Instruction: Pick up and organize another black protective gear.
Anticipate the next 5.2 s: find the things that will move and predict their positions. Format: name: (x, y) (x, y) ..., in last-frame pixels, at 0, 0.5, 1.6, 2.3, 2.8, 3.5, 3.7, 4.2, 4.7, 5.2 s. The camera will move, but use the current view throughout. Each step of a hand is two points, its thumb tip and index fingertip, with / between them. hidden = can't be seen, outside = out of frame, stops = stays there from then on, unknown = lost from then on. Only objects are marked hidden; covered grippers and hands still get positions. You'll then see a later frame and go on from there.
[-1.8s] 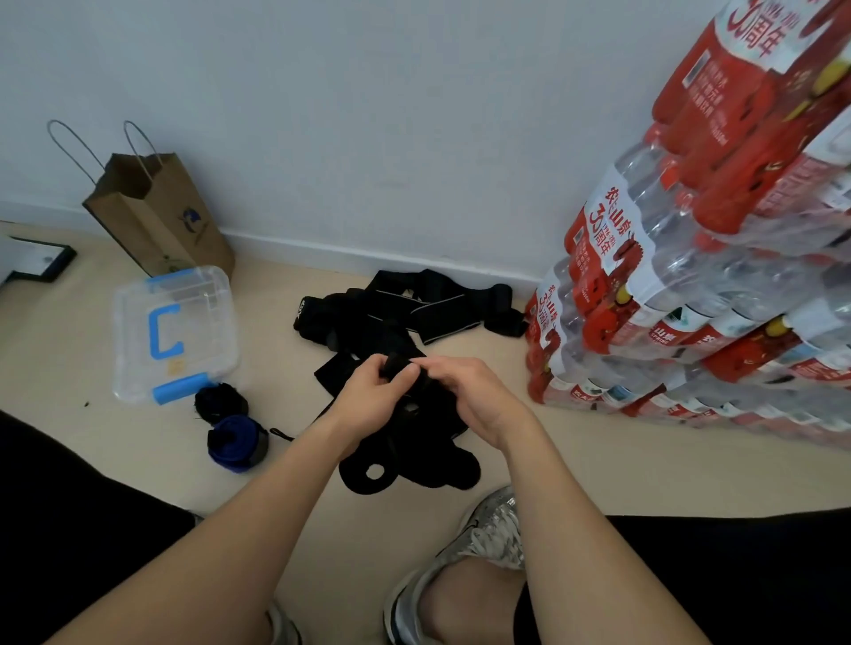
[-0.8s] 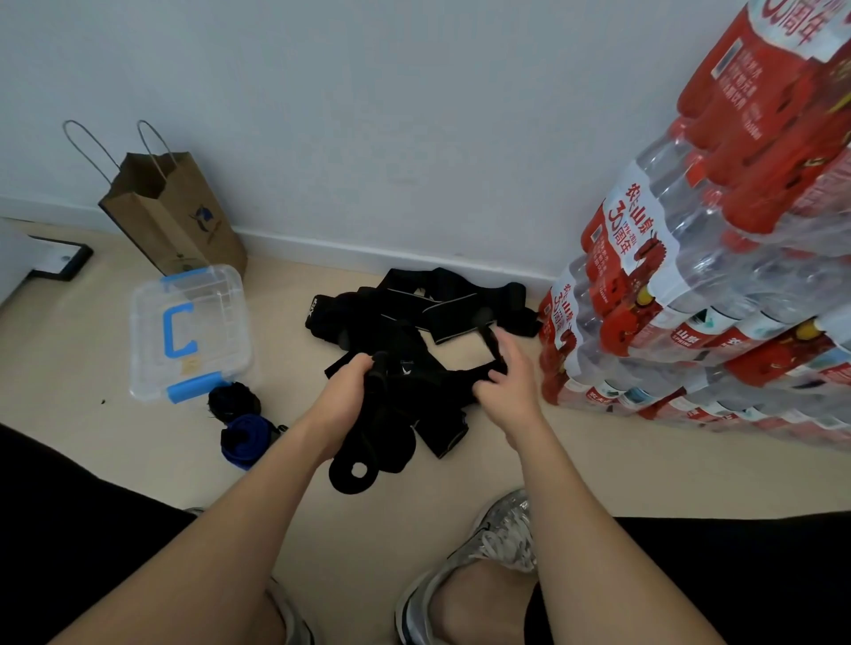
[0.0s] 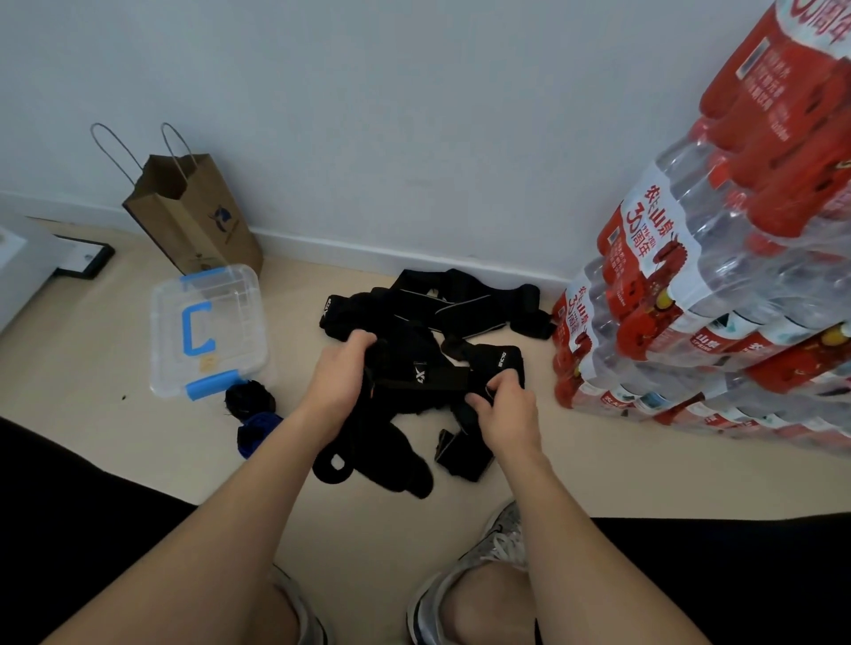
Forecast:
black brace with heel hole and rounded tab: (372, 439) (387, 408) (363, 429) (401, 359) (395, 368) (376, 346) (387, 342) (378, 331) (377, 333) (364, 321)
black brace with grey trim: (479, 406) (485, 428) (495, 395) (397, 554) stops
left hand: (368, 335)/(383, 369) (416, 392)/(421, 356) (410, 374)/(390, 379) (394, 321)/(393, 339) (319, 362)/(333, 318) (305, 297)/(333, 356) (358, 297)/(384, 332) (353, 318)/(370, 290) (343, 298)/(378, 304) (369, 303)/(368, 292)
right hand: (472, 392)/(491, 389) (439, 386)/(422, 377) (532, 320)/(536, 330) (501, 261)/(500, 258) (508, 265)/(512, 286) (379, 315)/(372, 321) (381, 319)/(372, 318) (405, 319)/(388, 323) (382, 337)/(399, 317) (374, 323)/(386, 357)

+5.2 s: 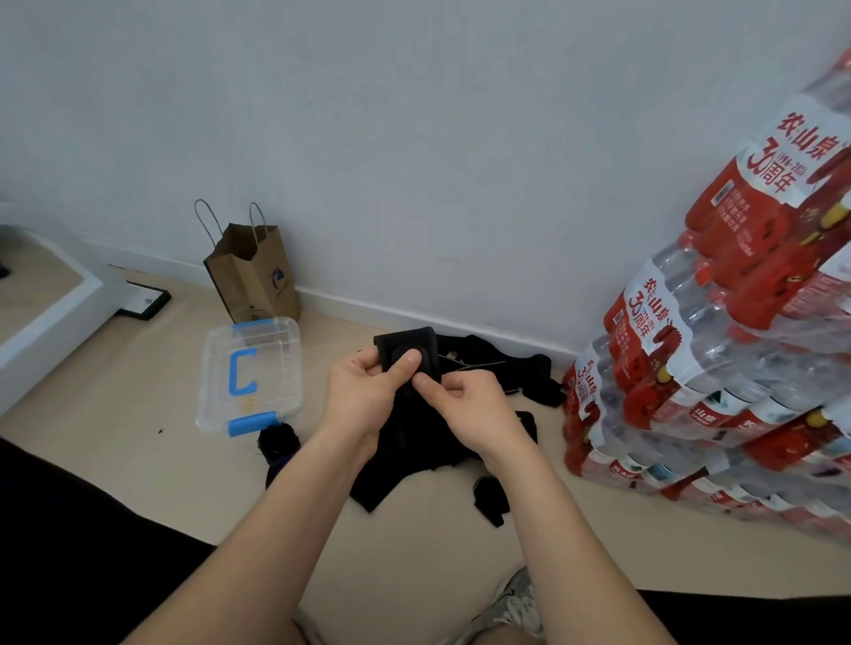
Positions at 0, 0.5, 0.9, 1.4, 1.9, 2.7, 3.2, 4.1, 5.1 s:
black brace with heel hole and rounded tab: (410, 372) (432, 378) (433, 407) (411, 413) (424, 460) (422, 425) (425, 422) (423, 414) (427, 405)
left hand: (416, 358)/(415, 349) (387, 375)/(439, 330) (406, 374)/(439, 362) (407, 423)/(400, 448) (398, 482)/(410, 459) (408, 365)/(434, 355) (424, 362)/(424, 363) (421, 366)/(434, 347) (432, 358)/(433, 344)
right hand: (418, 375)/(424, 406) (436, 363)/(423, 380) (430, 365)/(430, 401) (453, 349)/(448, 363) (436, 407)/(422, 379) (434, 359)/(435, 358) (441, 353)/(436, 358) (434, 365)/(435, 362) (435, 354)/(439, 342)

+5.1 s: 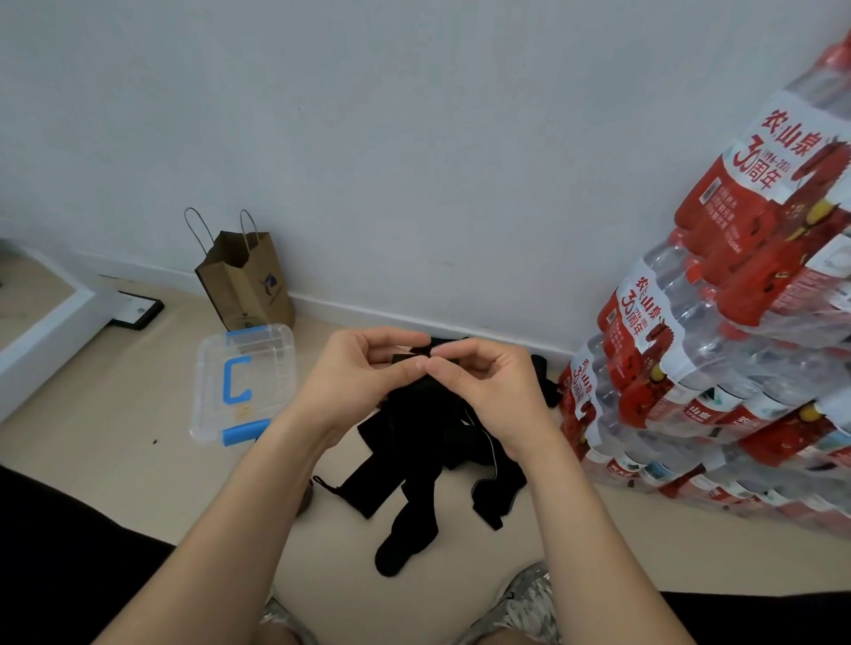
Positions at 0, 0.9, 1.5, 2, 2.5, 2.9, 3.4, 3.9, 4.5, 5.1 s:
black brace with heel hole and rounded tab: (420, 410) (423, 395) (424, 382) (427, 376) (433, 378) (428, 369) (430, 363) (440, 348) (430, 374) (425, 365)
left hand: (424, 362)/(425, 348) (425, 349)/(427, 351) (426, 354)/(432, 335) (424, 342)/(432, 327) (425, 327)/(441, 329) (422, 327)/(432, 325) (420, 326)/(439, 316) (457, 382)/(439, 311) (425, 331)/(445, 336) (423, 330)/(438, 332)
right hand: (427, 359)/(430, 346) (437, 360)/(439, 347) (434, 347)/(436, 336) (441, 331)/(438, 321) (444, 335)/(445, 320) (442, 336)/(445, 313) (448, 325)/(447, 311) (456, 323)/(463, 308) (443, 346)/(435, 327) (444, 335)/(443, 322)

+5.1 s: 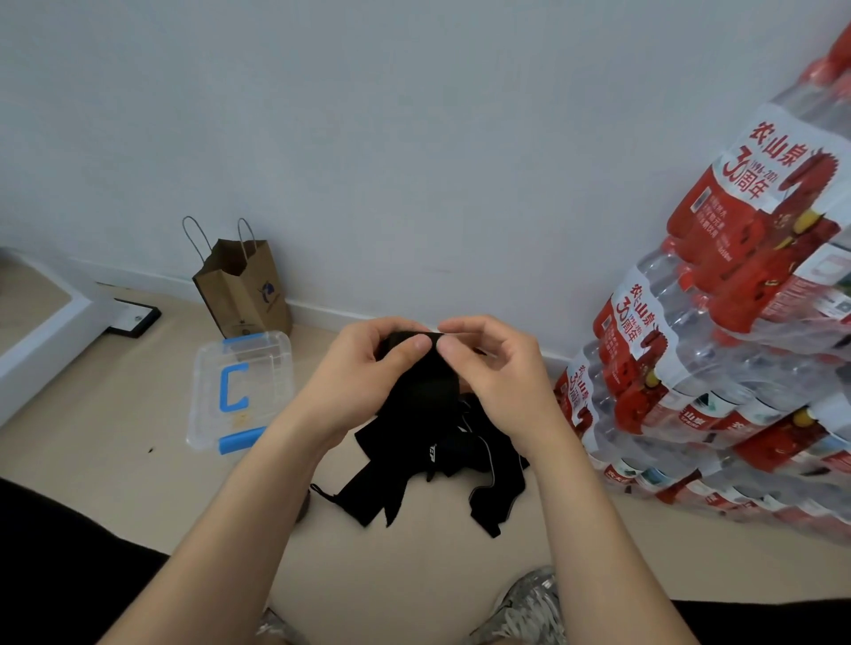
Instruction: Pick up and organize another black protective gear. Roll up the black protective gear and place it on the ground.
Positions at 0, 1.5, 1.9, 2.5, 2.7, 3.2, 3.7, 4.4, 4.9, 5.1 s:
black brace with heel hole and rounded tab: (422, 372) (427, 358) (444, 353) (437, 361) (428, 380) (415, 378) (406, 397) (312, 449) (307, 461) (305, 465)
left hand: (419, 338)/(434, 340) (397, 348)/(434, 354) (432, 371)/(441, 348) (424, 390)/(424, 375) (408, 406)/(411, 367) (402, 365)/(405, 377) (386, 370)/(389, 370) (313, 456)/(311, 433) (302, 482)/(311, 461) (349, 468)/(359, 449)
right hand: (440, 343)/(439, 330) (428, 356)/(425, 345) (447, 346)/(441, 344) (437, 357)/(426, 352) (426, 374)/(409, 366) (421, 362)/(412, 370) (389, 385)/(391, 383) (406, 503)/(395, 506) (441, 467)/(441, 445) (455, 475)/(458, 426)

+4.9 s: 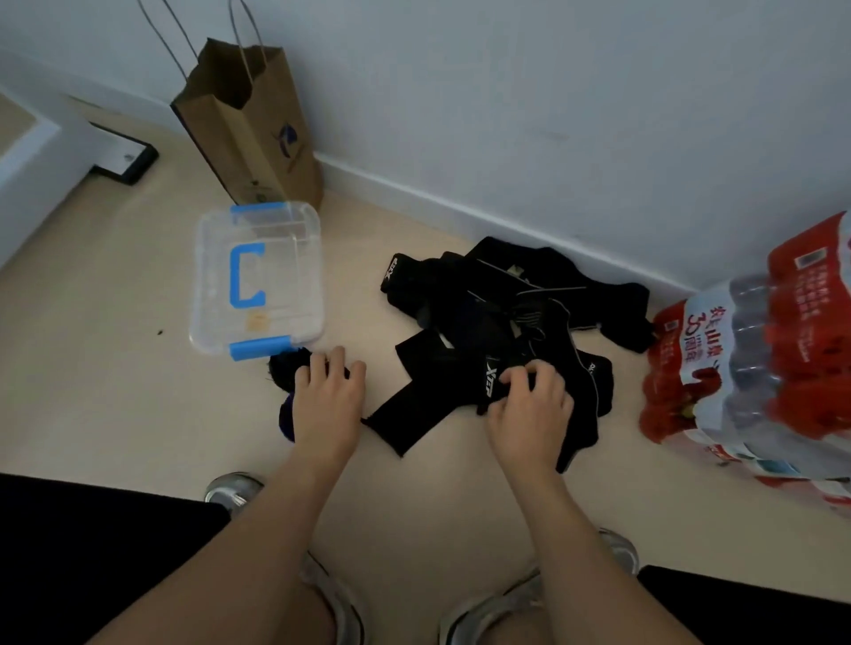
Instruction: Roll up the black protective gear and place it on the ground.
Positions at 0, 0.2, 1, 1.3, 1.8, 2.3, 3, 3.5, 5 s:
black brace with grey trim: (582, 396) (582, 396) (554, 388) (565, 412) (596, 404) stops
black XTEP wrist wrap: (479, 380) (479, 380) (482, 403) (483, 411) (473, 399) (501, 388) (541, 369) (545, 445) (486, 488)
left hand: (332, 403)/(343, 379) (389, 394)/(402, 372) (476, 417)/(477, 415) (460, 419)/(467, 414) (435, 415)/(443, 354) (476, 370)/(463, 382) (513, 367)/(535, 346) (529, 483)/(511, 472) (417, 431)/(421, 459)
right hand: (500, 409)/(506, 384) (513, 416)/(527, 359) (549, 432)/(572, 401) (582, 435)/(640, 414) (504, 438)/(509, 383) (565, 420)/(549, 381) (558, 388)/(540, 335) (526, 378)/(521, 386) (482, 444)/(479, 432)

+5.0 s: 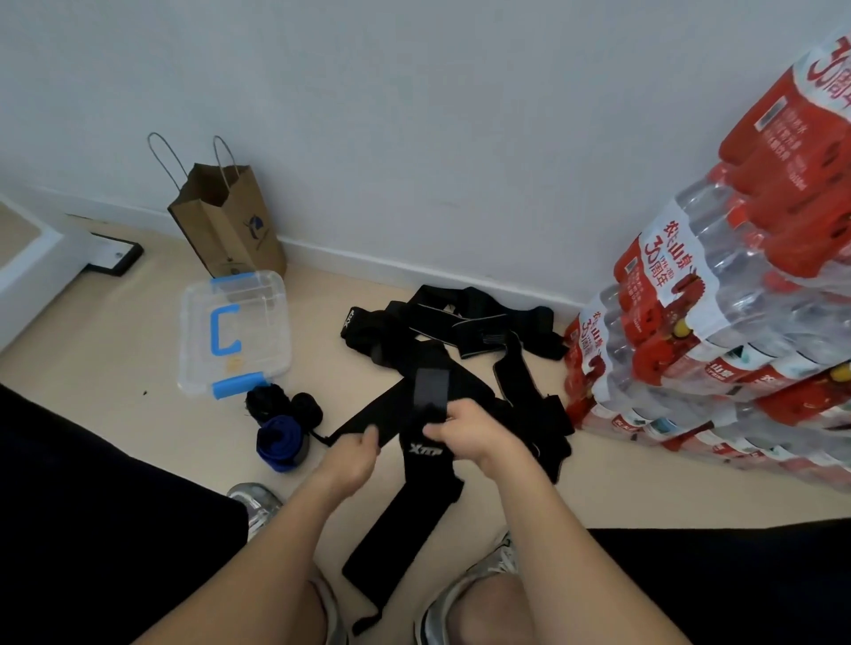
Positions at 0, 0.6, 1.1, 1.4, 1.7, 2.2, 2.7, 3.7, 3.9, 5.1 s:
black XTEP wrist wrap: (428, 459) (380, 448) (378, 443) (381, 443) (398, 436) (393, 495) (387, 517) (398, 492) (396, 494) (323, 533)
black XTEP wrist wrap: (376, 332) (376, 332) (372, 328) (386, 307) (419, 284) (459, 481) (446, 482) (465, 441) (461, 440) (358, 466)
left hand: (373, 432)/(381, 459) (373, 400)/(375, 397) (380, 397)/(386, 406) (376, 399)/(387, 385) (402, 363)/(417, 367) (438, 412)/(432, 428) (432, 443)/(440, 430) (429, 442)/(445, 437) (425, 448)/(433, 445) (324, 489)/(327, 486)
right hand: (425, 431)/(423, 425) (421, 366)/(419, 380) (378, 337)/(396, 303) (379, 307)/(399, 290) (402, 285)/(436, 278) (452, 488)/(459, 473) (432, 443)/(431, 466) (461, 406)/(446, 423) (465, 409)/(460, 412) (368, 448)/(358, 439)

